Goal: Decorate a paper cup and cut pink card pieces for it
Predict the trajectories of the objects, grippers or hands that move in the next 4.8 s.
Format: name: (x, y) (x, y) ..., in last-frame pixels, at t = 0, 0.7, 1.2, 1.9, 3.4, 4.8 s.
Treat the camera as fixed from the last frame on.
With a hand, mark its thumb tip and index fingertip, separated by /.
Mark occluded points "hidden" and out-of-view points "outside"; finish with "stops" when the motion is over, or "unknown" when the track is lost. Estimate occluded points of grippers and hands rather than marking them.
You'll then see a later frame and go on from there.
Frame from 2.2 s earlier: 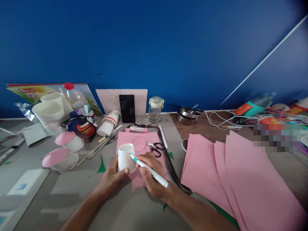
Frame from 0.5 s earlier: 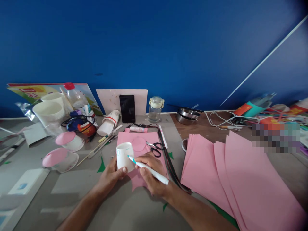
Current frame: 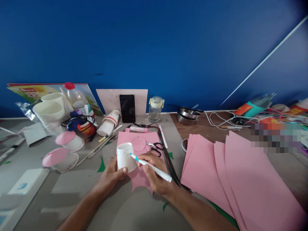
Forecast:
white paper cup: (126, 158) (126, 158) (123, 155) (125, 154) (125, 154) (123, 152)
white marker with teal band: (151, 167) (151, 167) (145, 166) (147, 176) (145, 175) (151, 161)
right hand: (145, 166)/(137, 160) (145, 164)/(138, 158) (136, 167)/(134, 154) (142, 177)/(131, 167) (137, 172)/(132, 171) (145, 156)/(141, 160)

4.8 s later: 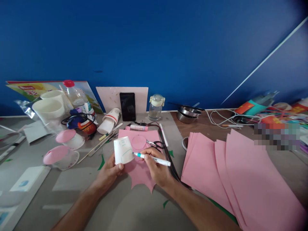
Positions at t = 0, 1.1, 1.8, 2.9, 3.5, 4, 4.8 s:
white paper cup: (123, 150) (113, 144) (119, 148) (117, 151) stops
white marker with teal band: (152, 159) (140, 178) (144, 167) (150, 157) (158, 151) (155, 154) (151, 157)
teal marker's white cap: hidden (111, 164) (140, 191) hidden (130, 167) (132, 164) (135, 168)
left hand: (124, 163)/(127, 157) (106, 151)/(121, 153) (121, 157)/(121, 148) (145, 194)/(137, 189) (135, 170)/(138, 159) (136, 166)/(137, 166) (140, 170)/(141, 173)
right hand: (146, 154)/(141, 158) (134, 185)/(125, 171) (136, 168)/(131, 159) (143, 156)/(140, 148) (152, 150)/(145, 141) (154, 144)/(144, 158) (145, 148)/(143, 164)

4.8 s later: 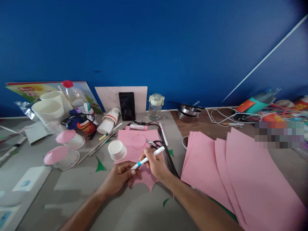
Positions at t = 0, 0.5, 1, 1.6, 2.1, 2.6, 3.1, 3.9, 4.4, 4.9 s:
white paper cup: (117, 151) (117, 151) (117, 151) (117, 151) (116, 150) (118, 150) (114, 154) (123, 156) stops
white marker with teal band: (150, 157) (148, 157) (149, 158) (148, 160) (154, 142) (147, 145) (136, 151) stops
teal marker's white cap: (134, 167) (134, 168) (135, 167) (134, 169) (144, 129) (146, 132) (134, 138) stops
thick pink and white highlighter: (139, 127) (139, 127) (139, 127) (139, 127) (139, 127) (139, 127) (139, 127) (139, 127) (136, 126) (144, 123)
small pink highlighter cap: (127, 128) (127, 128) (127, 128) (127, 128) (127, 128) (127, 128) (127, 128) (127, 128) (127, 128) (134, 123)
left hand: (139, 169)/(140, 172) (137, 166)/(138, 177) (135, 167)/(135, 176) (134, 168)/(137, 173) (117, 152)/(106, 140) (123, 155)/(115, 142) (106, 151)/(115, 145) (118, 148)/(126, 149) (116, 153)/(126, 153) (118, 151)/(125, 150)
right hand: (144, 148)/(143, 163) (142, 148)/(140, 163) (142, 149)/(139, 165) (140, 153)/(137, 166) (149, 145)/(148, 135) (140, 154)/(144, 135) (132, 165)/(135, 144) (153, 131)/(148, 132) (143, 127)/(141, 124) (147, 126)/(145, 124)

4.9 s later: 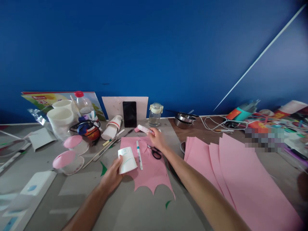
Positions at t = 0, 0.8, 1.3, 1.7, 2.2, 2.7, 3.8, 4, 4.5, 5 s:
white marker with pink band: (162, 139) (162, 139) (162, 139) (162, 139) (162, 139) (161, 139) (149, 153) (154, 152) (158, 163) hidden
pink marker's white cap: hidden hidden hidden hidden hidden (159, 132) (144, 140) (148, 139) (147, 170) (147, 181)
thick pink and white highlighter: (145, 130) (139, 134) stops
left hand: (123, 155)/(129, 155) (125, 156)/(131, 158) (124, 157)/(132, 157) (123, 154)/(130, 155) (123, 154)/(130, 155) (124, 154)/(129, 154) (126, 155)/(127, 148) (127, 159)/(123, 147) (122, 169)/(124, 159) (146, 181)/(150, 190)
right hand: (148, 132)/(146, 130) (142, 133)/(142, 130) (129, 130)/(127, 130) (154, 126)/(149, 125) (153, 129)/(150, 130) (164, 139)/(162, 136) (141, 161)/(144, 151) (148, 158)/(148, 151) (155, 164)/(142, 167) unknown

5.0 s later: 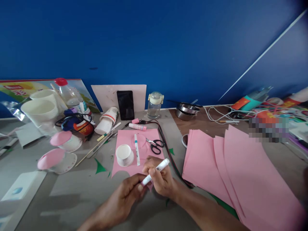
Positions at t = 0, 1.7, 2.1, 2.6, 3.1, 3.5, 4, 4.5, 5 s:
white marker with pink band: hidden (147, 154) (148, 158) (168, 145) (162, 156) (156, 166) (154, 168) (153, 168) (152, 172)
pink marker's white cap: (145, 182) hidden hidden (120, 167) (120, 168) (121, 168) hidden hidden hidden

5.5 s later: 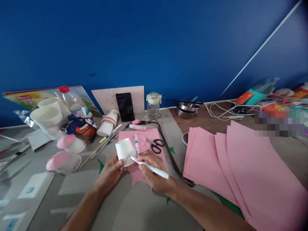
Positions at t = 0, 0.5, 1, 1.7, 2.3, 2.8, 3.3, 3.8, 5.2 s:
white paper cup: (125, 152) (126, 152) (126, 152) (126, 152) (126, 152) (125, 152) (125, 152) (125, 152) (108, 147)
white marker with pink band: (150, 167) (147, 174) (152, 164) (155, 160) (150, 173) (154, 162) (154, 167) (155, 161) (134, 110)
left hand: (125, 159)/(130, 148) (124, 159)/(130, 148) (124, 159)/(130, 148) (124, 159)/(130, 147) (123, 158)/(129, 147) (123, 158)/(129, 147) (123, 158)/(129, 145) (123, 158)/(129, 146) (108, 152)/(111, 146)
right hand: (141, 165)/(136, 162) (138, 172)/(134, 173) (143, 161)/(140, 160) (146, 158)/(143, 158) (141, 170)/(138, 171) (145, 158)/(142, 158) (144, 163)/(141, 165) (145, 158)/(143, 160) (125, 114)/(134, 104)

